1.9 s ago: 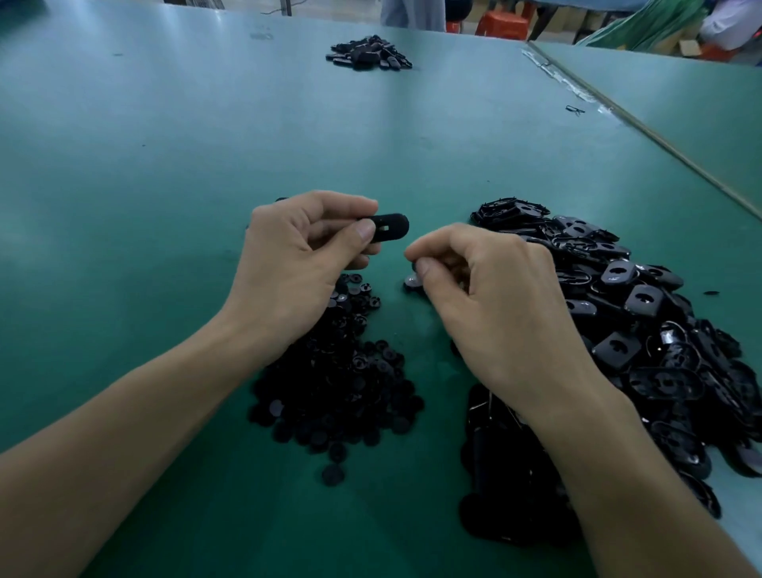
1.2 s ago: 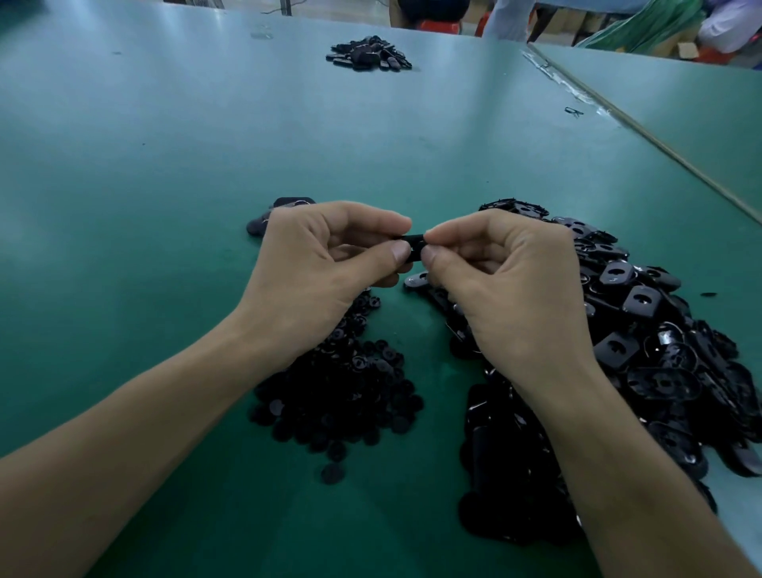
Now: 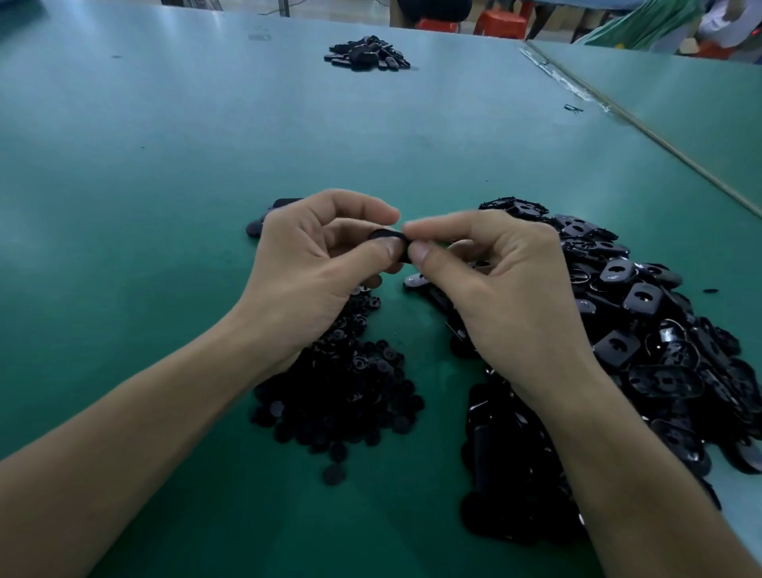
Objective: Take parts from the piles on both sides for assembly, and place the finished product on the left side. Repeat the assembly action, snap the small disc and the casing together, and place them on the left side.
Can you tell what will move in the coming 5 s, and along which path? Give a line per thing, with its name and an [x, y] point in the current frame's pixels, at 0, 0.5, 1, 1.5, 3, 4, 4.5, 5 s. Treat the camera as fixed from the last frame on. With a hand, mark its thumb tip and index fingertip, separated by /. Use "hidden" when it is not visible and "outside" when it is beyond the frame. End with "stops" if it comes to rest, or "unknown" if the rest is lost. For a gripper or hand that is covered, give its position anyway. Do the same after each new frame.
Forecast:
black oblong plastic casing: [392, 244] [404, 251] [404, 257] [398, 260] hidden hidden hidden hidden
black oblong plastic casing: hidden hidden hidden hidden [401, 261] [375, 228] [364, 224] [394, 245]
left hand: [400, 243]/[396, 222] [404, 256]/[398, 219] [406, 265]/[406, 236] [403, 265]/[393, 218] [403, 225]/[397, 244] [365, 223]/[368, 213] [356, 219]/[354, 210] [384, 254]/[389, 234]
right hand: [409, 245]/[402, 228] [416, 254]/[416, 259] [412, 262]/[416, 262] [411, 264]/[411, 262] [393, 256]/[383, 241] [395, 276]/[393, 269] [381, 293]/[381, 298] [420, 252]/[414, 262]

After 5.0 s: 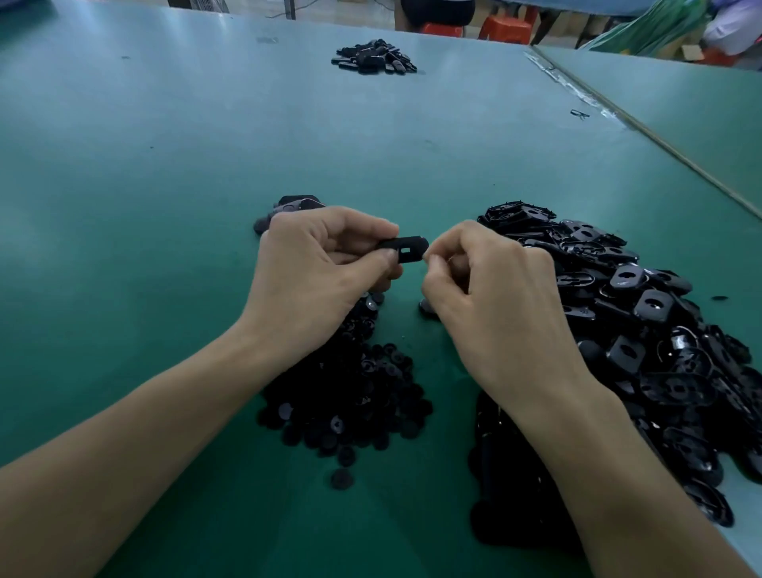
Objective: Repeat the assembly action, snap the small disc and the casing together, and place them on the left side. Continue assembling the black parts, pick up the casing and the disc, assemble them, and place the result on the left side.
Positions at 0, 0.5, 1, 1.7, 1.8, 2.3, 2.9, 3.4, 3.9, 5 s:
black oblong plastic casing: [402, 249] [403, 253] [408, 254] [404, 265] [405, 262] [408, 258] [412, 259] [411, 263] [327, 225] hidden
black oblong plastic casing: [429, 307] [429, 307] [429, 307] [429, 307] [429, 307] [429, 307] [429, 307] [429, 307] [441, 308] [411, 266]
left hand: [392, 257]/[398, 238] [394, 265]/[401, 244] [409, 270]/[413, 245] [412, 276]/[424, 255] [414, 270]/[423, 251] [408, 265]/[413, 241] [409, 268]/[417, 245] [403, 265]/[405, 252] [331, 202]/[331, 203] [405, 257]/[406, 254]
right hand: [429, 256]/[423, 266] [421, 260]/[421, 255] [427, 259]/[423, 255] [419, 270]/[434, 264] [419, 266]/[429, 261] [424, 258]/[411, 247] [423, 265]/[422, 260] [433, 260]/[421, 250] [437, 299]/[422, 288] [415, 266]/[423, 249]

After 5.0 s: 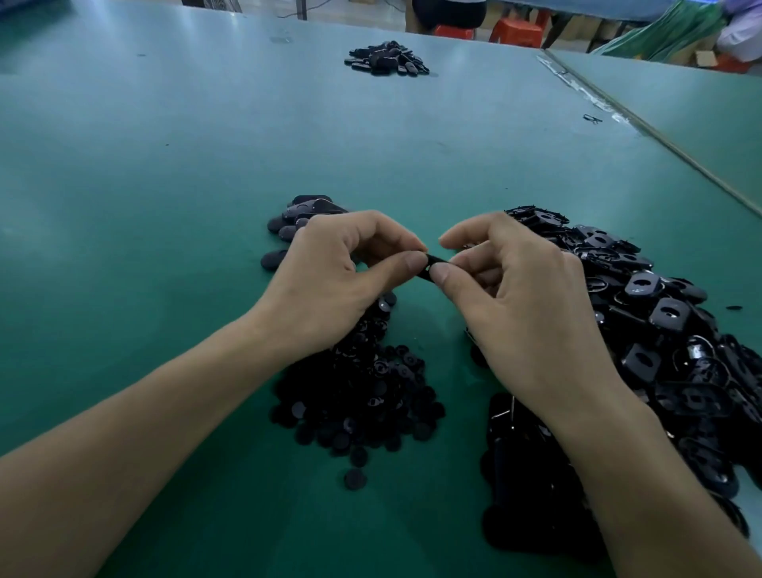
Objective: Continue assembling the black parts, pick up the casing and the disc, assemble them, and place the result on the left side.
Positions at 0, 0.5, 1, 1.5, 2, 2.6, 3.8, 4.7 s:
black oblong plastic casing: [431, 267] [393, 239] [401, 235] [403, 233] [415, 239] [426, 242] [431, 242] [428, 253]
small black plastic disc: hidden [404, 350] hidden hidden hidden [458, 245] [454, 244] [443, 251]
left hand: [421, 258]/[422, 254] [384, 218]/[401, 212] [384, 221]/[403, 218] [387, 223]/[402, 204] [401, 248]/[409, 224] [412, 251]/[417, 229] [422, 255]/[430, 227] [434, 263]/[450, 237]
right hand: [430, 267]/[439, 250] [391, 351]/[414, 347] [401, 327]/[415, 339] [446, 274]/[417, 263] [440, 258]/[435, 263] [450, 249]/[456, 244] [453, 248]/[452, 241] [446, 251]/[444, 249]

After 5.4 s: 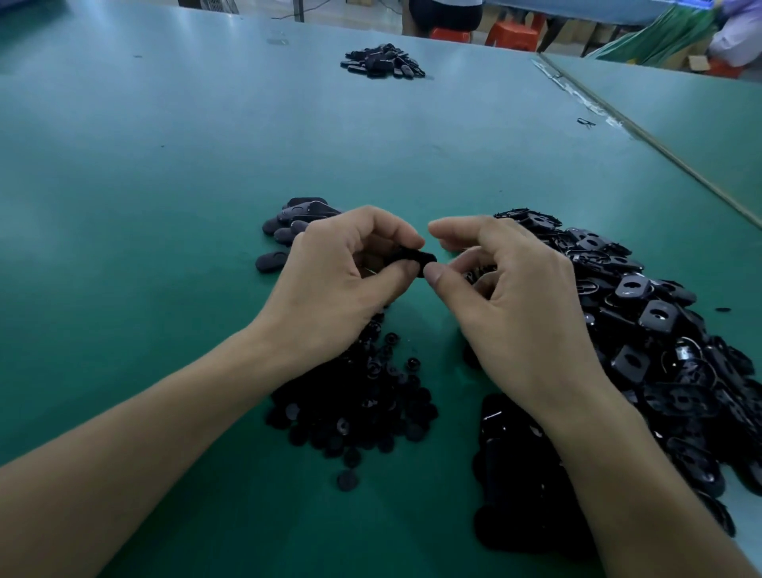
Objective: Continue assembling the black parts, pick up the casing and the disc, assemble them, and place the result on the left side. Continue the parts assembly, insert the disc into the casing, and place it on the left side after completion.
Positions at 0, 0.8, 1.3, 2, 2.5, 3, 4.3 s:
black oblong plastic casing: [412, 260] [420, 267] [414, 266] [330, 231] hidden hidden hidden
black oblong plastic casing: hidden hidden hidden hidden [458, 243] [430, 251] [424, 265]
left hand: [421, 265]/[424, 244] [418, 280]/[417, 254] [416, 271]/[410, 249] [321, 212]/[319, 212] [372, 230]/[370, 231] [413, 249]/[414, 241] [421, 260]/[424, 233]
right hand: [427, 265]/[421, 228] [427, 276]/[422, 265] [433, 271]/[418, 256] [458, 274]/[469, 265] [466, 224]/[452, 240] [443, 251]/[435, 227] [429, 250]/[429, 241]

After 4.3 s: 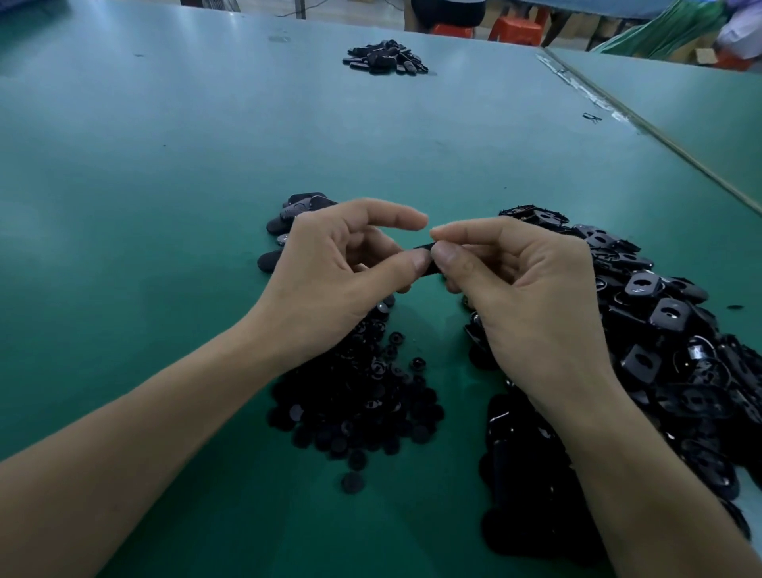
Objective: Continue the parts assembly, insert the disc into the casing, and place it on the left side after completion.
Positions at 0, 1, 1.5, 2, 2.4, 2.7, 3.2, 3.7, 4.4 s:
black oblong plastic casing: [429, 259] [384, 238] [387, 242] [397, 235] [415, 243] [421, 248] [423, 253] [431, 255] [410, 255]
small black plastic disc: [396, 338] [399, 329] [408, 280] hidden hidden hidden hidden hidden hidden
left hand: [425, 254]/[429, 226] [397, 225]/[403, 211] [403, 228]/[397, 215] [395, 229]/[389, 212] [401, 244]/[412, 223] [409, 253]/[419, 232] [420, 260]/[433, 235] [421, 261]/[440, 237] [421, 259]/[420, 233]
right hand: [433, 244]/[434, 235] [410, 318]/[407, 323] [421, 276]/[400, 275] [429, 257]/[417, 249] [435, 252]/[431, 244] [433, 255]/[436, 249] [436, 254]/[435, 248] [438, 257]/[463, 252] [430, 261]/[437, 260]

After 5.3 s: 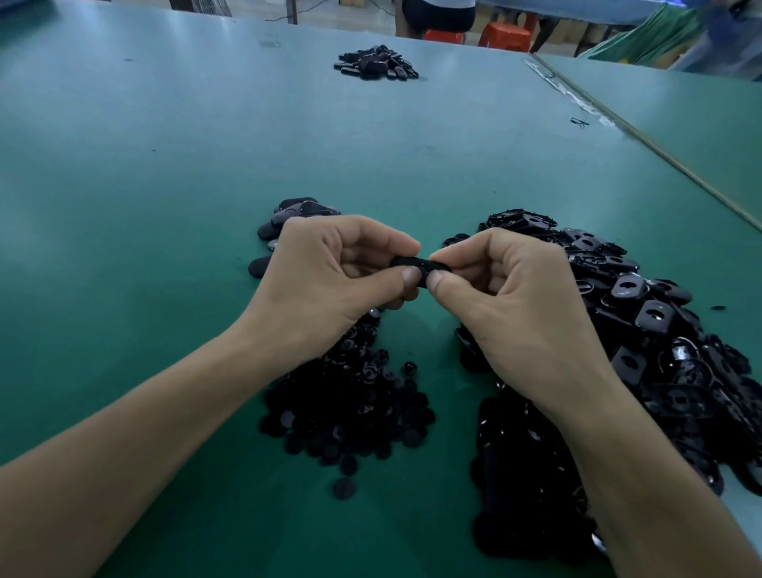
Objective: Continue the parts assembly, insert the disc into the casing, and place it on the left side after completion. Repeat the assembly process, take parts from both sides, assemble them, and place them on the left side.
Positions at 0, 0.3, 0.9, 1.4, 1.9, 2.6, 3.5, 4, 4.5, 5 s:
black oblong plastic casing: [420, 271] [415, 270] [411, 266] [330, 212] [321, 233] hidden hidden hidden hidden hidden
black oblong plastic casing: hidden hidden hidden hidden hidden [443, 268] [417, 246] [411, 232] [385, 220] [399, 231]
small black plastic disc: [410, 369] [410, 369] [410, 369] [410, 369] [410, 369] [410, 369] [410, 369] [410, 369] [407, 361] [403, 354]
left hand: [413, 277]/[417, 254] [408, 277]/[408, 254] [411, 276]/[403, 252] [323, 205]/[323, 188] [318, 223]/[311, 215] [400, 234]/[402, 245] [403, 232]/[405, 238] [426, 249]/[409, 235] [394, 233]/[398, 206] [398, 240]/[386, 227]
right hand: [425, 273]/[429, 272] [421, 274]/[426, 272] [418, 269]/[418, 266] [503, 269]/[502, 240] [508, 270]/[500, 261] [425, 234]/[449, 259] [428, 245]/[436, 242] [433, 246]/[431, 248] [397, 361]/[403, 355] [394, 337]/[389, 345]

